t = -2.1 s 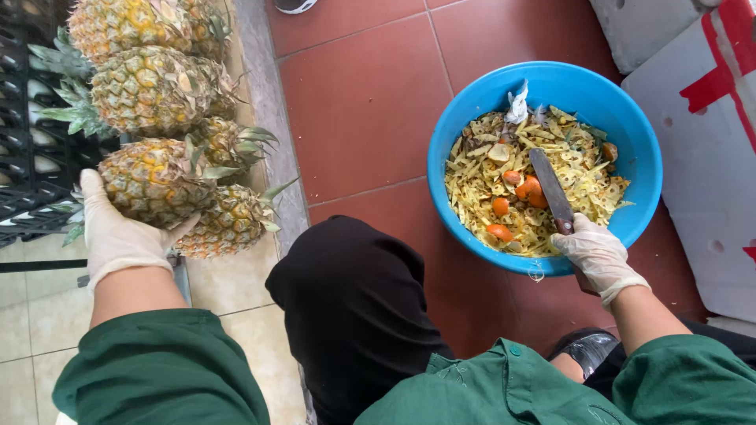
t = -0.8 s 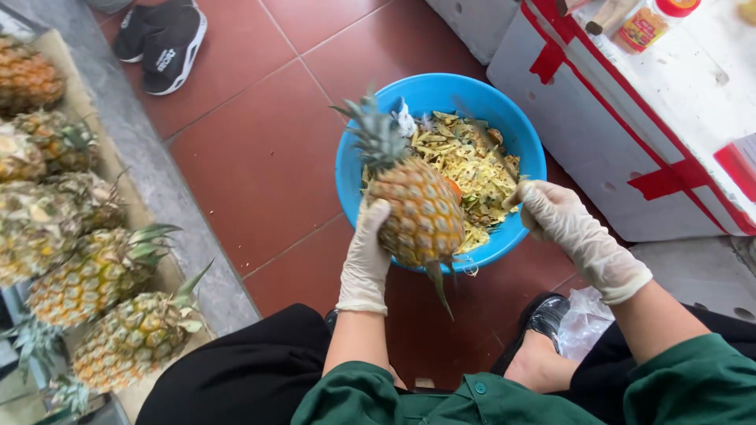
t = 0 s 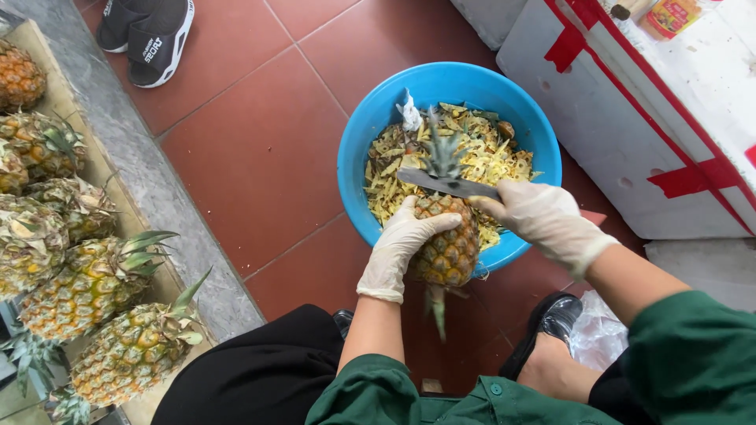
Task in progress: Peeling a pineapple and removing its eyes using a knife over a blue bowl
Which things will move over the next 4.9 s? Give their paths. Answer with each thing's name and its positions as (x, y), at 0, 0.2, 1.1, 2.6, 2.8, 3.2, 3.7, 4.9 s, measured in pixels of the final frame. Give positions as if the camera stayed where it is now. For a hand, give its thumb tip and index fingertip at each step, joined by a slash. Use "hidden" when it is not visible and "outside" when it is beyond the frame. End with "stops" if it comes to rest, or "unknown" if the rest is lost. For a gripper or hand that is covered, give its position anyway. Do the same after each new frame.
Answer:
pineapple: (444, 240) (434, 233) (439, 262) (461, 256) (457, 261) (429, 246) (438, 248) (435, 254)
knife with wooden handle: (472, 189) (456, 181) (502, 221) (495, 203) (485, 191) (476, 217) (444, 177) (475, 219)
left hand: (464, 216)/(419, 197) (454, 207)/(409, 194) (475, 241)/(430, 216) (505, 254)/(452, 223) (493, 246)/(440, 221) (449, 213)/(425, 198) (462, 219)/(443, 204) (469, 244)/(412, 216)
right hand: (472, 203)/(507, 213) (449, 191)/(485, 198) (515, 239)/(546, 250) (492, 208)/(538, 226) (488, 191)/(535, 221) (490, 233)/(509, 252) (449, 180)/(473, 203) (491, 235)/(509, 246)

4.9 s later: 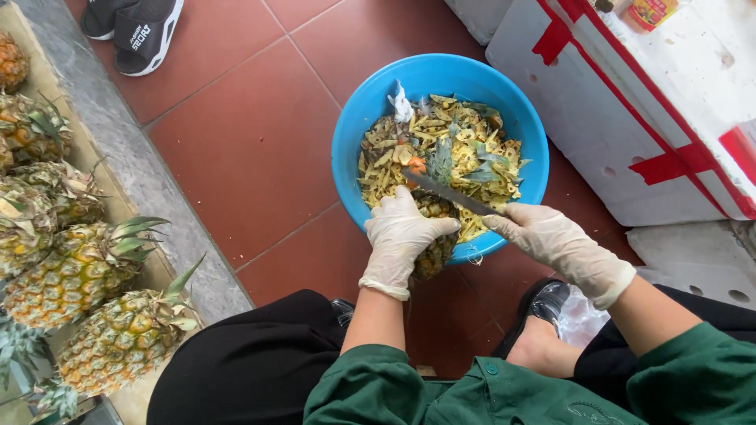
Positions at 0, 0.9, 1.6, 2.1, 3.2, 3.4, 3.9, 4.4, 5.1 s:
pineapple: (430, 236) (440, 229) (453, 241) (441, 234) (435, 234) (433, 241) (428, 245) (429, 233) (422, 232)
knife with wooden handle: (468, 203) (449, 144) (488, 203) (457, 190) (449, 179) (472, 174) (448, 197) (486, 186) (462, 163)
left hand: (463, 224)/(406, 201) (467, 229)/(409, 193) (481, 222)/(446, 205) (465, 217)/(411, 199) (470, 252)/(428, 201) (472, 262)/(436, 206) (467, 261)/(443, 208) (470, 254)/(422, 203) (447, 263)/(403, 210)
right hand: (483, 217)/(500, 229) (452, 143)/(472, 180) (495, 214)/(500, 218) (461, 196)/(494, 216) (450, 179)/(483, 204) (463, 177)/(493, 204) (451, 197)/(499, 215) (487, 188)/(510, 224) (459, 173)/(462, 195)

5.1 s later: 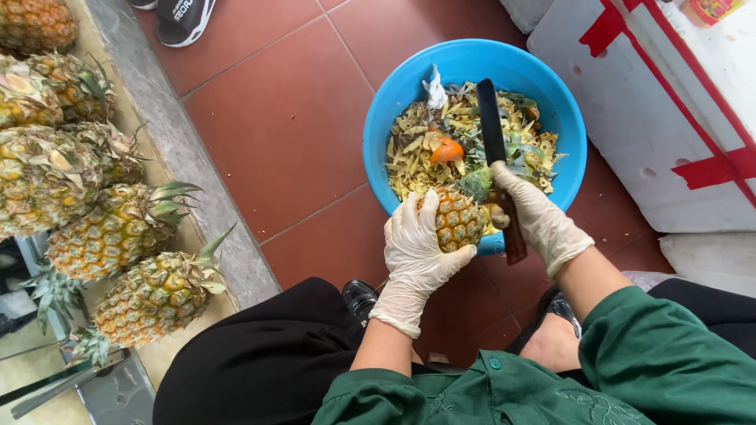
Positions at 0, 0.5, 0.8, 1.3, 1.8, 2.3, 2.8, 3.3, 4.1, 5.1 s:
pineapple: (450, 220) (478, 152) (461, 167) (460, 178) (472, 193) (474, 168) (470, 166) (474, 168) (463, 178) (462, 180)
knife with wooden handle: (496, 153) (572, 63) (470, 118) (525, 188) (545, 211) (502, 196) (487, 180) (497, 187) (484, 161) (486, 196)
left hand: (473, 252)/(433, 195) (498, 189)/(456, 117) (447, 153)/(425, 158) (455, 182)/(423, 189) (474, 210)/(434, 193) (491, 195)/(431, 166) (481, 201)/(433, 167) (481, 205)/(435, 162) (462, 220)/(425, 173) (463, 211)/(423, 192)
right hand: (492, 163)/(493, 185) (512, 112)/(538, 97) (458, 178)/(475, 158) (518, 239)/(519, 231) (529, 240)/(540, 237) (512, 215)/(528, 225) (487, 191)/(514, 211) (500, 194)/(524, 221) (482, 172)/(500, 205) (493, 207)/(522, 229)

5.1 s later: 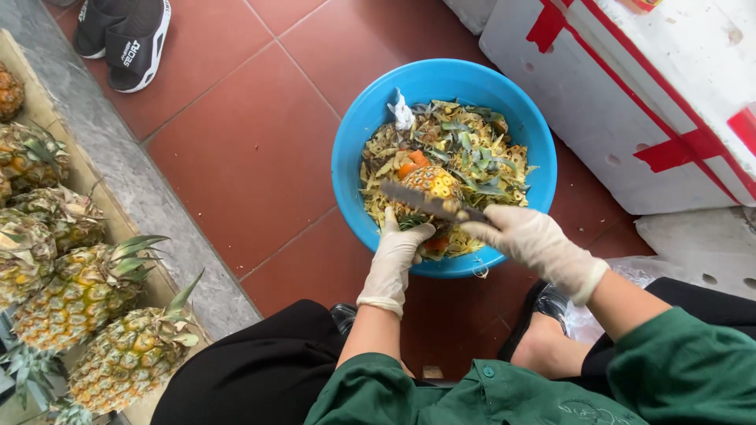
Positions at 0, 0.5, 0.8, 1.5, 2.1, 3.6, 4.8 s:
knife with wooden handle: (451, 210) (442, 193) (459, 202) (469, 211) (470, 207) (467, 215) (467, 187)
left hand: (432, 227)/(393, 210) (439, 224)/(398, 202) (435, 226)/(392, 197) (433, 231)/(394, 195) (430, 231)/(394, 197) (438, 221)/(421, 218) (429, 233)/(395, 193)
right hand: (458, 222)/(491, 238) (443, 206)/(474, 220) (470, 219)/(500, 238) (484, 229)/(509, 243) (483, 223)/(509, 242) (473, 233)/(507, 239) (477, 197)/(500, 219)

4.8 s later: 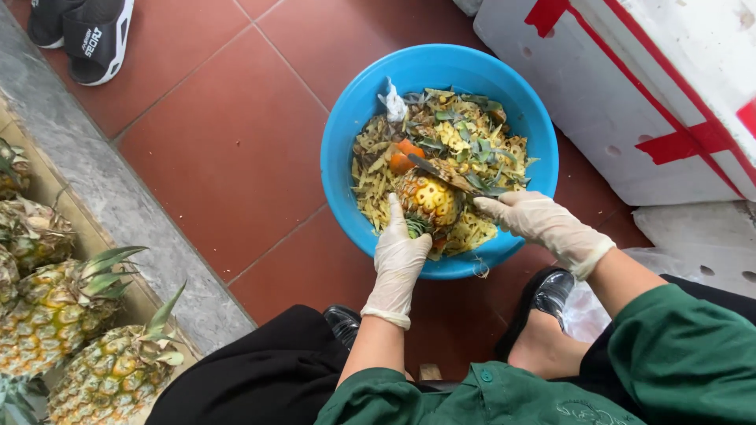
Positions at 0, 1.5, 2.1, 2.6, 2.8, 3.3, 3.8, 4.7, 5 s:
pineapple: (426, 201) (429, 186) (426, 188) (425, 196) (425, 193) (425, 190) (421, 189) (418, 193) (424, 185)
knife with wooden handle: (465, 187) (465, 215) (465, 215) (459, 177) (464, 202) (456, 198) (453, 203) (460, 170) (459, 198)
left hand: (427, 238)/(390, 194) (436, 222)/(387, 200) (430, 220)/(391, 199) (428, 229)/(387, 200) (426, 226)/(389, 200) (421, 226)/(385, 198) (421, 224)/(386, 201) (420, 233)/(383, 202) (430, 225)/(377, 184)
right hand: (476, 197)/(500, 219) (475, 236)/(508, 240) (482, 237)/(507, 246) (457, 177)/(483, 214) (478, 214)/(495, 239) (457, 206)/(488, 221) (463, 218)/(490, 234) (465, 170)/(470, 209) (472, 231)/(494, 234)

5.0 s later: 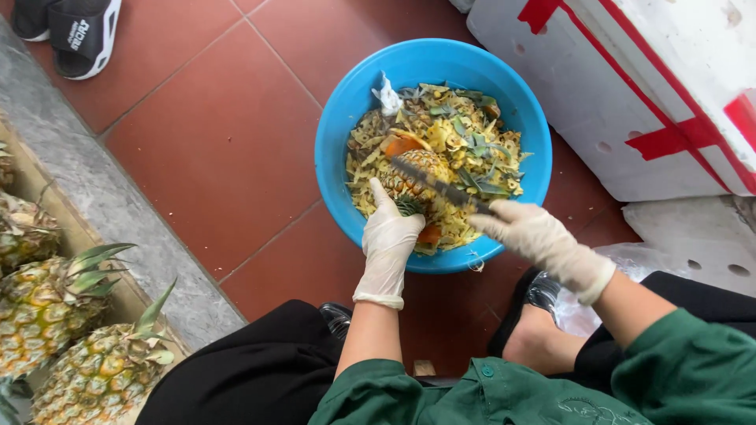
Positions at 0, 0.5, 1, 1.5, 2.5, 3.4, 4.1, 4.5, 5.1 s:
knife with wooden handle: (452, 194) (436, 182) (438, 173) (449, 186) (473, 189) (452, 189) (455, 204) (448, 195) (452, 179)
left hand: (424, 221)/(371, 179) (422, 222)/(379, 186) (419, 223)/(376, 187) (415, 228)/(373, 190) (414, 222)/(374, 191) (416, 220)/(373, 192) (429, 206)/(378, 186) (429, 208)/(384, 188) (422, 214)/(380, 189)
right hand: (466, 226)/(487, 229) (438, 198)/(472, 210) (441, 186)/(469, 204) (456, 202)/(483, 221) (463, 195)/(478, 223) (455, 205)/(480, 226) (473, 230)/(496, 229) (450, 213)/(486, 220) (457, 194)/(485, 214)

